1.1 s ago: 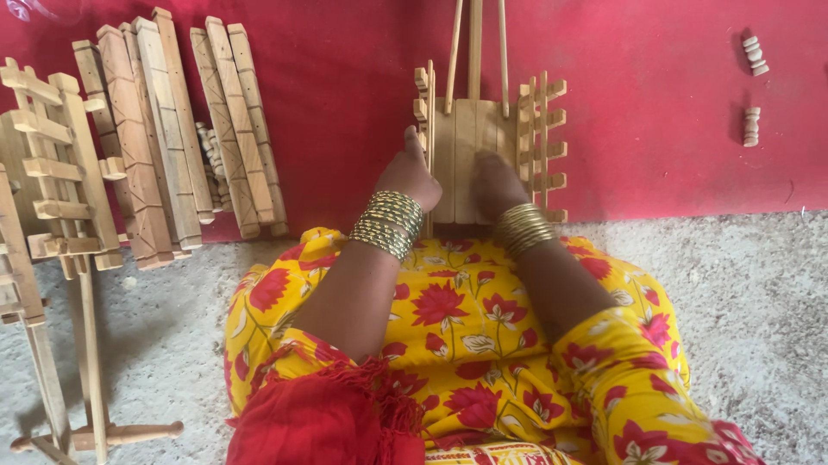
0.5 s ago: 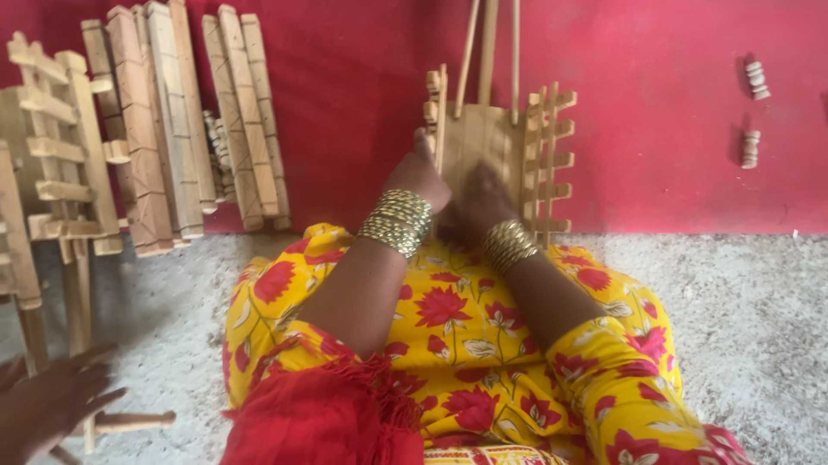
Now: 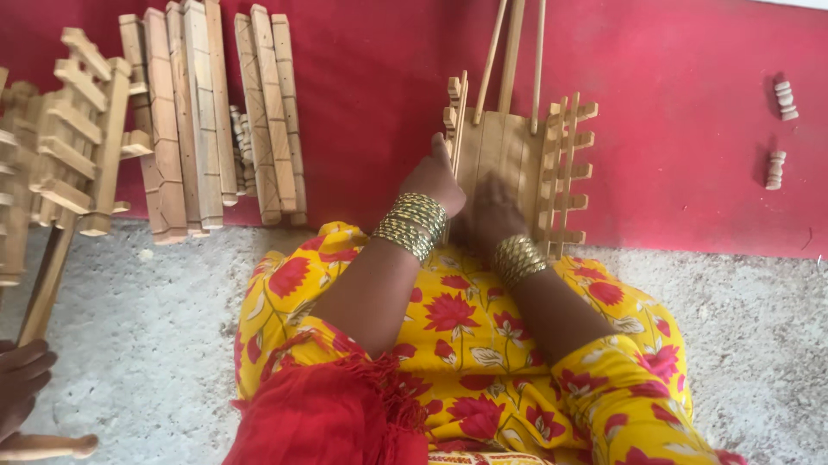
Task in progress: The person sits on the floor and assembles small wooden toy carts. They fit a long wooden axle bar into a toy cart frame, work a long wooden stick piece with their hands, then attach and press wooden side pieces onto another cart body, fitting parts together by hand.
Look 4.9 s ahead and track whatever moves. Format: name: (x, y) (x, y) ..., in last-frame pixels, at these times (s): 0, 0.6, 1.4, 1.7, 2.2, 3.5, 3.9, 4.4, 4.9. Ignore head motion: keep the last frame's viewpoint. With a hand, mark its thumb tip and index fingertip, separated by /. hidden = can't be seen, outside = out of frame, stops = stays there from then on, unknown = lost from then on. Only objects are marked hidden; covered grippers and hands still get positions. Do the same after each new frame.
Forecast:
left hand: (453, 187)/(433, 130) (452, 189)/(432, 132) (456, 184)/(434, 128) (457, 184)/(439, 129) (459, 185)/(434, 125) (421, 107)/(395, 118) (428, 113)/(414, 120) (436, 118)/(428, 122) (442, 130)/(426, 129)
right hand: (463, 208)/(487, 178) (472, 159)/(496, 126) (467, 176)/(490, 143) (493, 219)/(498, 207) (544, 208)/(550, 213) (488, 163)/(474, 162) (489, 166)/(485, 161) (521, 174)/(516, 165) (591, 158)/(591, 154)

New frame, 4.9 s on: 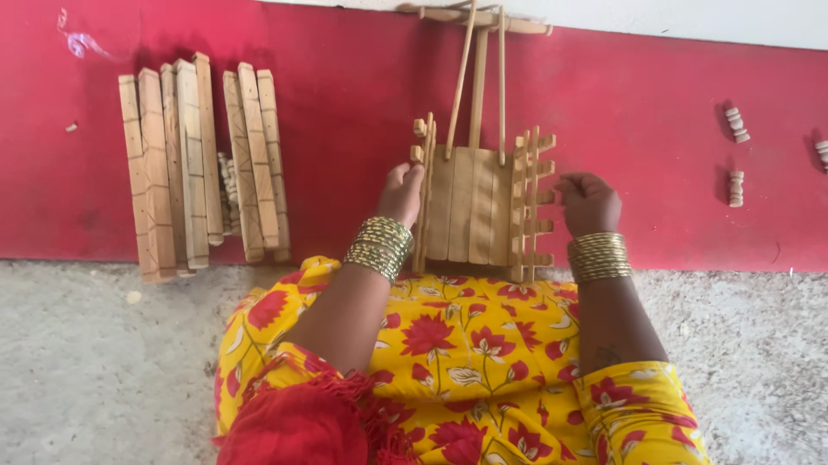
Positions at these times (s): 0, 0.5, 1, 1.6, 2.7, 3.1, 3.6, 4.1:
wooden toy cart with slatted sides and long shaft: (471, 191) (465, 195) (468, 189) (458, 189) (452, 188) (456, 184) stops
left hand: (421, 166)/(407, 166) (421, 207)/(404, 187) (423, 196)/(416, 167) (413, 197)/(404, 155) (403, 195)/(393, 161) (420, 191)/(400, 158) stops
right hand: (564, 186)/(564, 182) (546, 192)/(546, 188) (532, 188)/(530, 191) (513, 179)/(508, 188) (442, 214)/(450, 191) (429, 225)/(445, 195) (408, 249)/(427, 216) (417, 239)/(431, 206)

